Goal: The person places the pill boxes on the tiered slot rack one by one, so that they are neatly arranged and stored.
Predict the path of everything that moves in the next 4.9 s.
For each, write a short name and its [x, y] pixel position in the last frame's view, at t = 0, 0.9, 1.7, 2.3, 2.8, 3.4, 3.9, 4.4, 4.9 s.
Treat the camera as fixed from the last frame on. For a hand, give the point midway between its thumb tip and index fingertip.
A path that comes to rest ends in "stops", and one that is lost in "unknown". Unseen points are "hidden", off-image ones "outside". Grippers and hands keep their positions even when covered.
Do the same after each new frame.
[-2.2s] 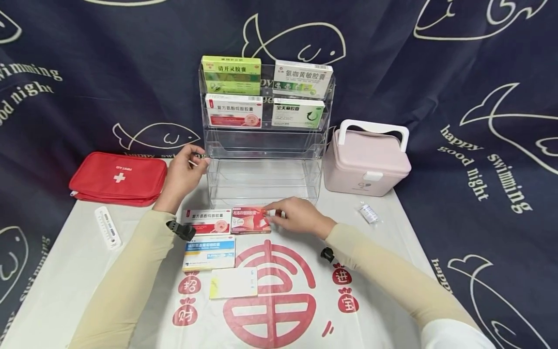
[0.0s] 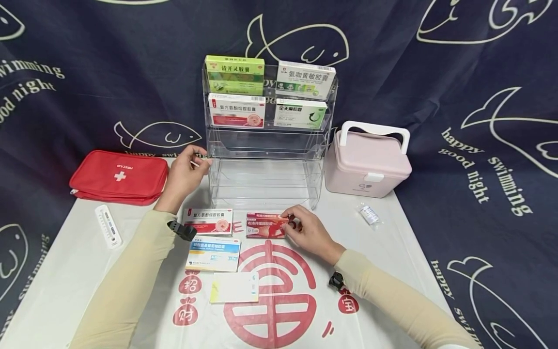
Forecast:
red-pink pill box: [266, 226] [268, 225] [265, 210] [247, 133] [233, 134] [232, 141] stops
right hand: [288, 222] [289, 223] [285, 207] [270, 131] [254, 127] [251, 135] [252, 137] [258, 137] [267, 228]

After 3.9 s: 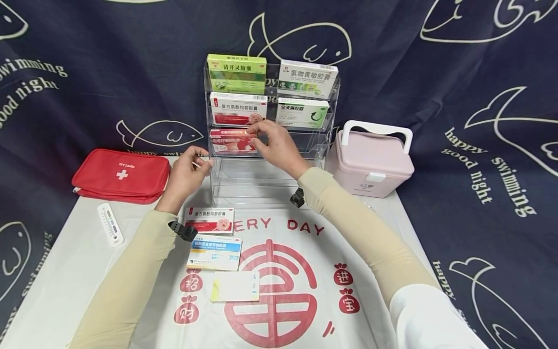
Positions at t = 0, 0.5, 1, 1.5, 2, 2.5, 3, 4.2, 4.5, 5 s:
white and yellow pill box: [235, 286] [235, 286] [235, 286] [235, 286] [236, 286] [237, 291] [251, 272] [261, 268] [260, 269] [270, 251]
right hand: [254, 136] [259, 136] [269, 227] [263, 274] [259, 282] [259, 282] [274, 267] [281, 267] [279, 267] [290, 245]

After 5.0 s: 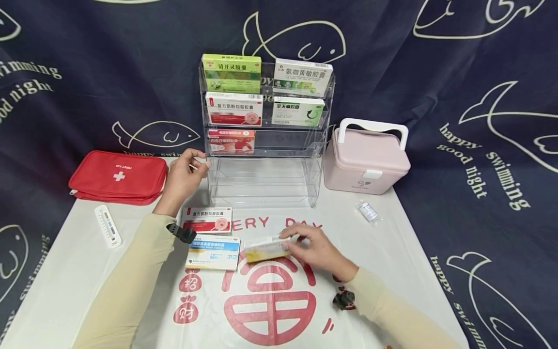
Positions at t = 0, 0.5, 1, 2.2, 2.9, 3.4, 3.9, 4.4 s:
white and yellow pill box: [268, 249] [290, 148] [293, 135] [295, 142] stops
right hand: [288, 244] [313, 145] [311, 127] [318, 135] [321, 136] [271, 199] [238, 248] [240, 252]

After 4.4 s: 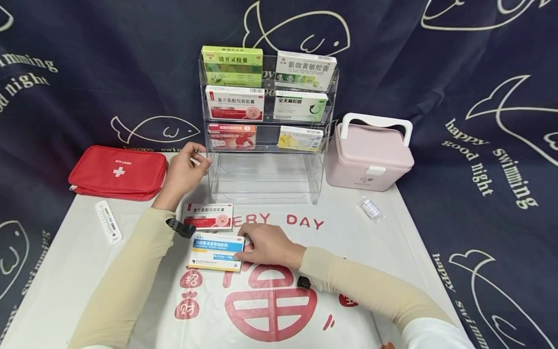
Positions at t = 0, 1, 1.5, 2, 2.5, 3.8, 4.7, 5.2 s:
blue and white pill box: [216, 252] [228, 245] [232, 241] [233, 241] [245, 196] [235, 161] stops
right hand: [242, 249] [249, 242] [253, 239] [253, 240] [268, 190] [255, 158] [256, 158] [239, 207]

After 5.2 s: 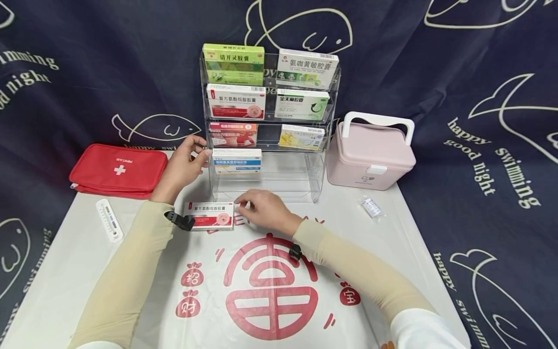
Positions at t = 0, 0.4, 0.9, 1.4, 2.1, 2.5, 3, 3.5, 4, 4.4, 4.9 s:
white and red pill box: [210, 215] [209, 216] [212, 226] [212, 226] [217, 223] [221, 220] [224, 217] [234, 211] [291, 163] [296, 155] [293, 161]
right hand: [240, 206] [230, 212] [232, 220] [233, 217] [239, 216] [244, 217] [247, 216] [257, 204] [316, 159] [321, 151] [315, 156]

